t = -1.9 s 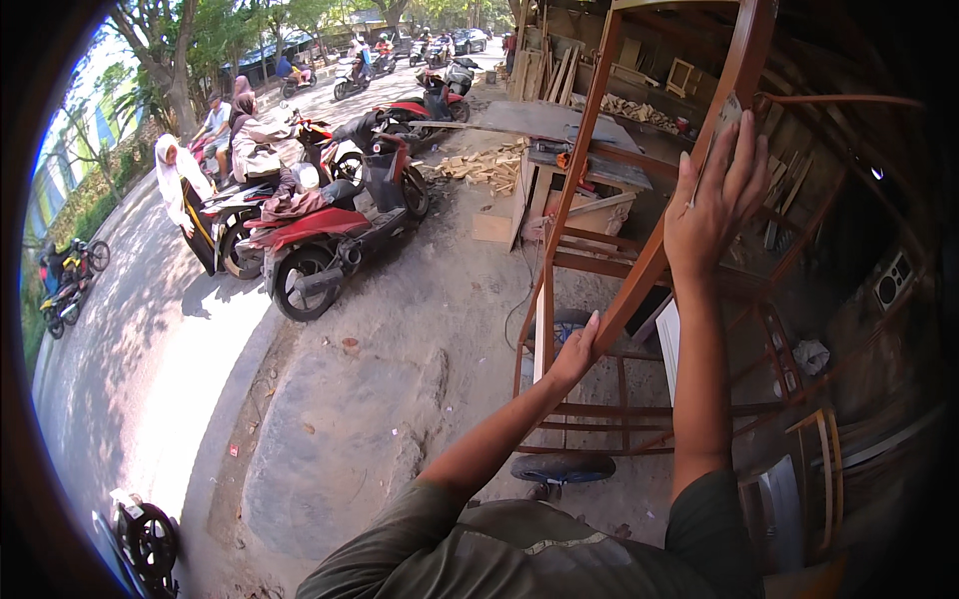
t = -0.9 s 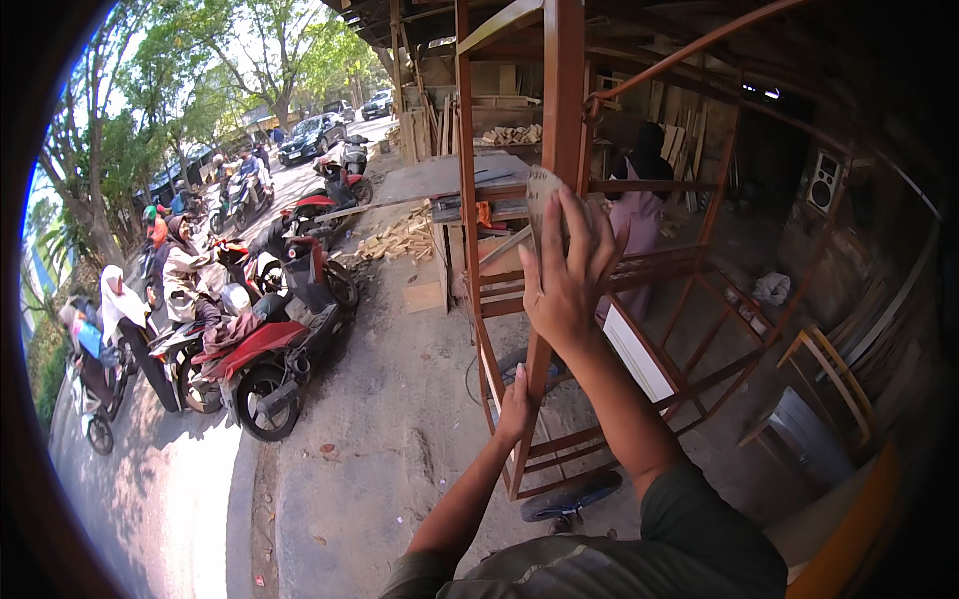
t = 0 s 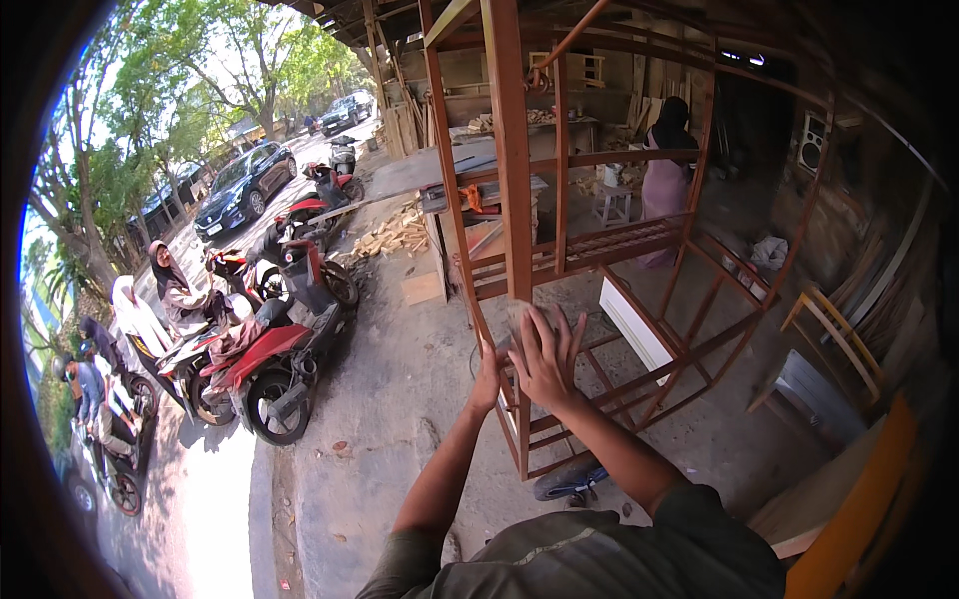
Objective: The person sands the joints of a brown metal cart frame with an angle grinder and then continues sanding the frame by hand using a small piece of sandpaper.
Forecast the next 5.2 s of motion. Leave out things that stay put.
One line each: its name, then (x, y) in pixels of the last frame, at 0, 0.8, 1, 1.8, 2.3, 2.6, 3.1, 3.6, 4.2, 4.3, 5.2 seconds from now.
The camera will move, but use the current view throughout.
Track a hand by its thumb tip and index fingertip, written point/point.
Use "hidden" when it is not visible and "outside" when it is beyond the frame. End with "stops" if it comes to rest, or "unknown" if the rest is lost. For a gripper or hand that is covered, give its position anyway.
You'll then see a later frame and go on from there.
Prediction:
small round sandpaper disc: (520, 325) (592, 442) (603, 432) hidden hidden hidden (524, 422) (525, 425) (526, 429) (526, 430) hidden
left hand: (493, 342)/(528, 346) (537, 277)/(523, 252) (517, 403)/(506, 374) (536, 308)/(544, 312) (527, 287)/(540, 304) (533, 284)/(541, 301) (532, 282)/(538, 300) (529, 278)/(537, 297) (523, 271)/(532, 292) (526, 278)/(536, 297) (520, 269)/(523, 282)
right hand: (520, 350)/(533, 313) (585, 451)/(587, 430) (600, 439)/(601, 422) (489, 375)/(537, 349) (497, 425)/(532, 420) (501, 433)/(538, 430) (509, 430)/(540, 430) (502, 433)/(535, 428) (500, 423)/(534, 410) (502, 428)/(537, 421) (499, 438)/(532, 437)

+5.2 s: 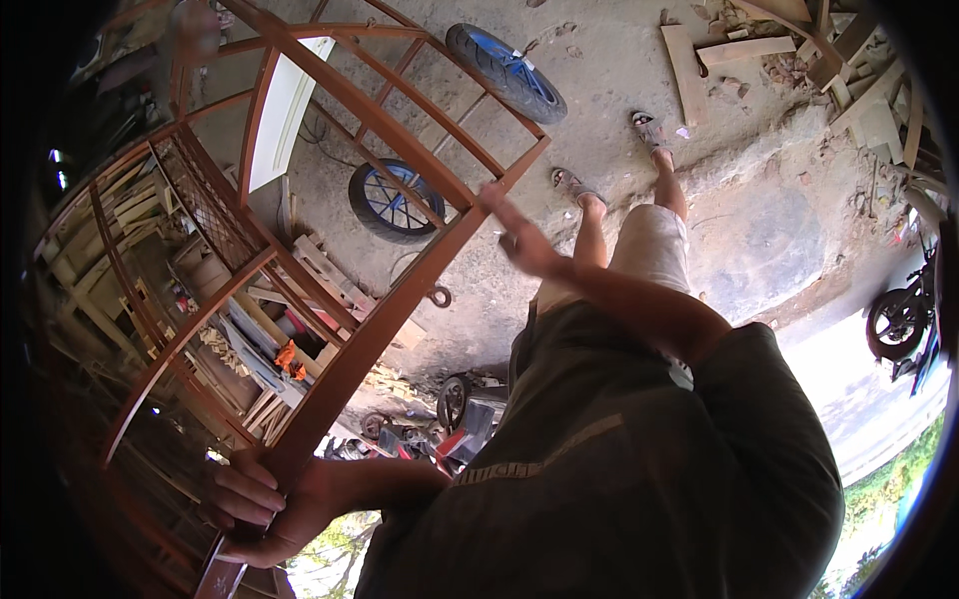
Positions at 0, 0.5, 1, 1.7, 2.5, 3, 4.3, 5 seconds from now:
small round sandpaper disc: hidden hidden (528, 163) (560, 169) (627, 184) (512, 48) hidden hidden
left hand: (228, 554)/(235, 525) (203, 566)/(240, 544) (203, 565)/(218, 544) (149, 503)/(134, 502) (213, 442)/(211, 417) (351, 275)/(314, 293) (173, 421)/(126, 340) (212, 428)/(181, 371)
right hand: (509, 236)/(484, 193) (518, 205)/(512, 166) (530, 191)/(525, 156) (559, 157)/(554, 135) (609, 176)/(582, 148) (535, 67)/(489, 41) unknown

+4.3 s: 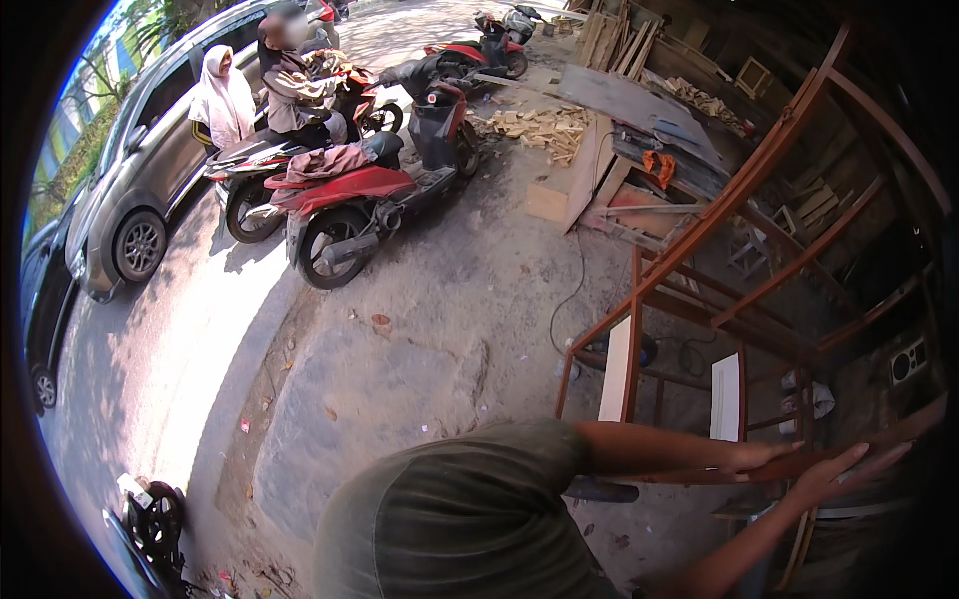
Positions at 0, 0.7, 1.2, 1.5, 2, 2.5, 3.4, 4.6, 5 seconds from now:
small round sandpaper disc: (872, 464) (869, 454) (886, 444) (776, 471) hidden hidden (597, 471) hidden (857, 451)
left hand: (796, 444)/(798, 473) (779, 438)/(779, 461) (789, 446)/(775, 470) (791, 427)/(788, 448) (846, 392)/(843, 393) (851, 444)/(837, 450) (851, 442)/(835, 441) (859, 378)/(850, 417) (818, 438)/(815, 468)
right hand: (872, 445)/(904, 441) (840, 437)/(880, 445) (866, 429)/(898, 439) (748, 460)/(781, 471) (676, 457)/(700, 474) (654, 462)/(666, 477) (592, 462)/(603, 471) (743, 450)/(783, 461) (823, 434)/(863, 448)

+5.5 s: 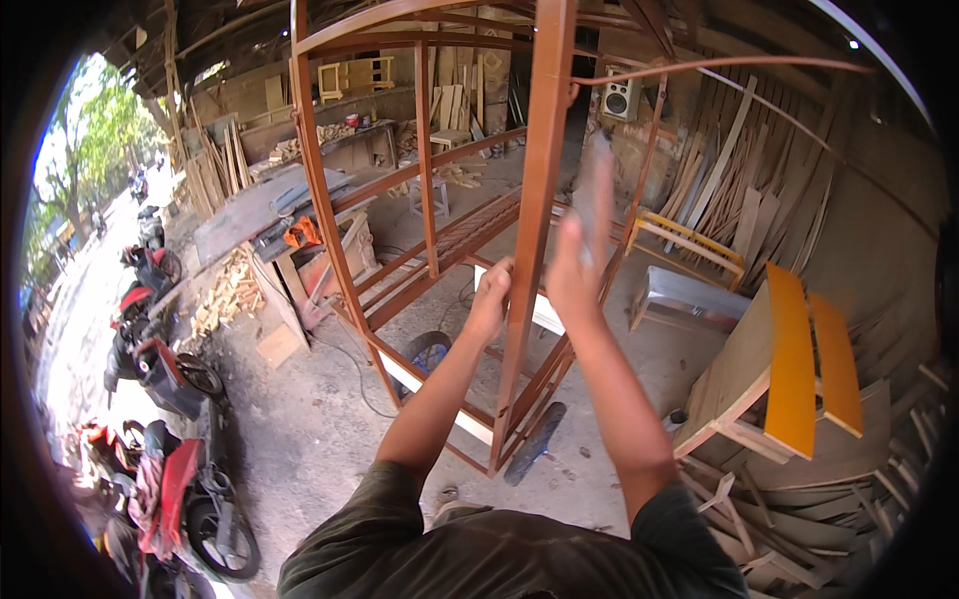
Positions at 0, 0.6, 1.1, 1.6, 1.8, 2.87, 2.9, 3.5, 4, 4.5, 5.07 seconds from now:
small round sandpaper disc: (590, 183) (634, 389) (645, 507) (624, 546) (612, 564) (511, 562) (510, 565) (596, 553) (636, 491) (621, 447) hidden
left hand: (503, 259)/(531, 257) (572, 208)/(535, 161) (502, 480)/(490, 455) (478, 445)/(496, 438) (473, 455)/(491, 449) (469, 491)/(483, 485) (471, 494)/(483, 487) (520, 391)/(532, 376) (564, 330)/(576, 317) (515, 399)/(519, 391) (451, 406)/(447, 392)
right hand: (568, 221)/(607, 166) (638, 402)/(639, 379) (652, 507)/(646, 506) (630, 546)/(624, 547) (619, 561)/(613, 559) (522, 565)/(512, 566) (521, 568)/(510, 570) (600, 545)/(595, 547) (643, 484)/(638, 487) (612, 446)/(624, 442) (508, 391)/(527, 389)

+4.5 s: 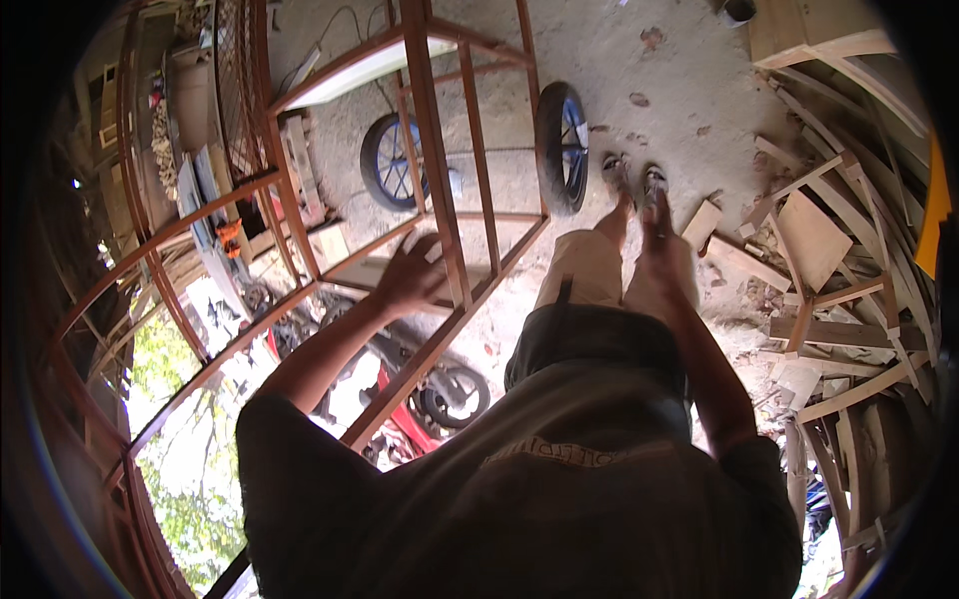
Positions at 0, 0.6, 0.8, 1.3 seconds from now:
left hand: (447, 272)/(445, 246) (424, 269)/(410, 251) (418, 263)/(410, 247) (404, 246)/(398, 229)
right hand: (636, 222)/(657, 191) (425, 289)/(448, 241) (417, 244)/(441, 192) (405, 183)/(429, 130)

